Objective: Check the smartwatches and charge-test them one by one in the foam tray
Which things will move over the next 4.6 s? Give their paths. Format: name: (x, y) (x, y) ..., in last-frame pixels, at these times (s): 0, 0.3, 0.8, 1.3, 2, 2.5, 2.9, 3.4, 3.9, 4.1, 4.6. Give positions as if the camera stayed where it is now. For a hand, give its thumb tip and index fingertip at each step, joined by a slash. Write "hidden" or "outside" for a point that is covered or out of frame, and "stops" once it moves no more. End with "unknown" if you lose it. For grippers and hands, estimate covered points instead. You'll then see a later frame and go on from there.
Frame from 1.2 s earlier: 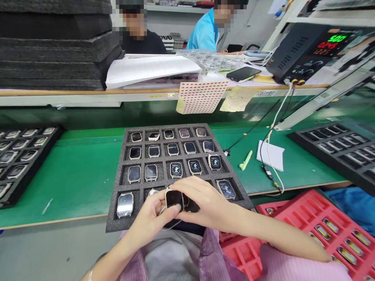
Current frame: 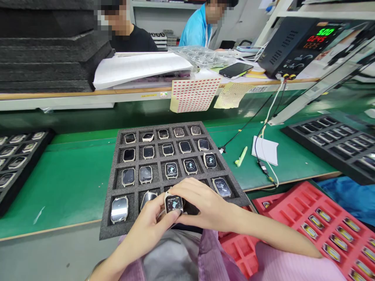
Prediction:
silver smartwatch: (173, 205) (188, 194) (193, 190) (198, 186) stops
silver smartwatch: hidden hidden (176, 197) (178, 192) (152, 200) (153, 200) (156, 200) (173, 195) (165, 196) (161, 196) hidden
silver smartwatch: (148, 200) (148, 200) (148, 200) (148, 200) (148, 200) (148, 200) (148, 200) (148, 200) (147, 201) (139, 198) (129, 218)
black charging dock with white cable: hidden (167, 198) (148, 195) (154, 198) hidden hidden hidden (121, 203) (128, 218) (127, 216) hidden
left hand: (180, 208)/(183, 201) (182, 218)/(178, 193) (159, 208)/(159, 193) (164, 217)/(164, 199) (158, 202)/(163, 191) (158, 201)/(164, 193) (162, 205)/(164, 191) (127, 208)/(132, 196) (133, 228)/(137, 219) (134, 236)/(139, 214) (142, 220)/(145, 210)
right hand: (174, 218)/(168, 197) (188, 211)/(180, 187) (185, 205)/(181, 192) (180, 204)/(172, 187) (153, 208)/(147, 191) (154, 211)/(149, 191) (158, 210)/(152, 191) (171, 201)/(166, 191) (146, 209)/(151, 197) (144, 211)/(137, 195) (139, 222)/(128, 212)

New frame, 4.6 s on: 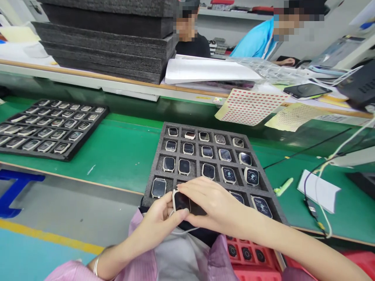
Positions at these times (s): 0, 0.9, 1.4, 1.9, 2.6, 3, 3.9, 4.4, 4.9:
silver smartwatch: (182, 201) (181, 206) (181, 208) (181, 209) (183, 210) (188, 192) hidden hidden (186, 187)
silver smartwatch: (159, 188) (159, 188) (159, 188) (159, 188) (159, 188) (159, 188) (172, 210) (168, 214) (171, 215)
black charging dock with white cable: hidden hidden hidden hidden hidden (181, 231) (162, 211) hidden hidden
left hand: (190, 208)/(190, 201) (185, 208)/(188, 206) (186, 209)/(189, 206) (186, 210)/(189, 210) (189, 225)/(188, 202) (186, 253)/(187, 234) (173, 232)/(175, 210) (175, 216)/(178, 208) (178, 220)/(182, 209)
right hand: (185, 209)/(178, 196) (182, 218)/(176, 198) (182, 223)/(176, 198) (183, 223)/(177, 199) (184, 222)/(179, 198) (183, 199)/(179, 182) (176, 216)/(167, 199) (168, 226)/(161, 210) (172, 228)/(166, 211)

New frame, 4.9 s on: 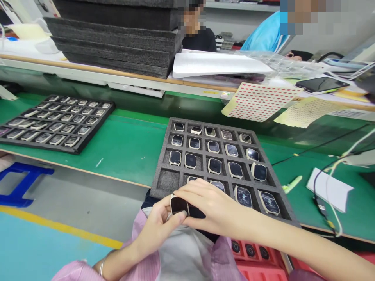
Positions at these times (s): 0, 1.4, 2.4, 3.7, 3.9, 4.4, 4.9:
silver smartwatch: (179, 206) (184, 203) (184, 203) (190, 206) (191, 206) (189, 206) (188, 204)
left hand: (187, 210)/(190, 201) (189, 206)/(192, 205) (190, 206)/(192, 205) (196, 216)/(196, 211) (198, 222)/(199, 209) (195, 209)/(199, 205) (193, 206)/(198, 202)
right hand: (181, 218)/(175, 202) (186, 216)/(179, 202) (185, 216)/(179, 198) (192, 216)/(183, 195) (193, 214)/(185, 191) (192, 211)/(181, 196) (192, 209)/(180, 193)

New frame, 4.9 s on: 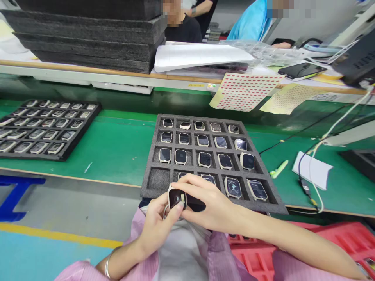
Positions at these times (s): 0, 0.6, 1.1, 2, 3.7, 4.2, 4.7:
silver smartwatch: (177, 200) (178, 211) (179, 208) (182, 204) (273, 154) (252, 152) (252, 152)
black charging dock with white cable: hidden hidden hidden hidden (226, 235) (273, 211) (318, 187)
left hand: (183, 202)/(188, 197) (178, 213)/(184, 220) (180, 211)/(185, 206) (185, 206)/(184, 203) (224, 247)/(218, 251) unknown
right hand: (182, 205)/(169, 190) (189, 214)/(173, 193) (189, 208)/(174, 192) (188, 219)/(177, 190) (271, 152)/(276, 155) (291, 156)/(277, 156) (351, 215)/(315, 192)

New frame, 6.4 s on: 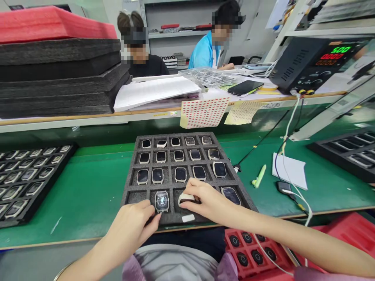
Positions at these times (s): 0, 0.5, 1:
silver smartwatch: (187, 201) (177, 176) (178, 174)
silver smartwatch: (162, 201) (168, 206) (155, 182)
left hand: (157, 214)/(151, 226) (175, 207)/(172, 200) (153, 177)/(158, 178)
right hand: (182, 203)/(187, 204) (179, 172)/(167, 162) (184, 170)/(170, 159)

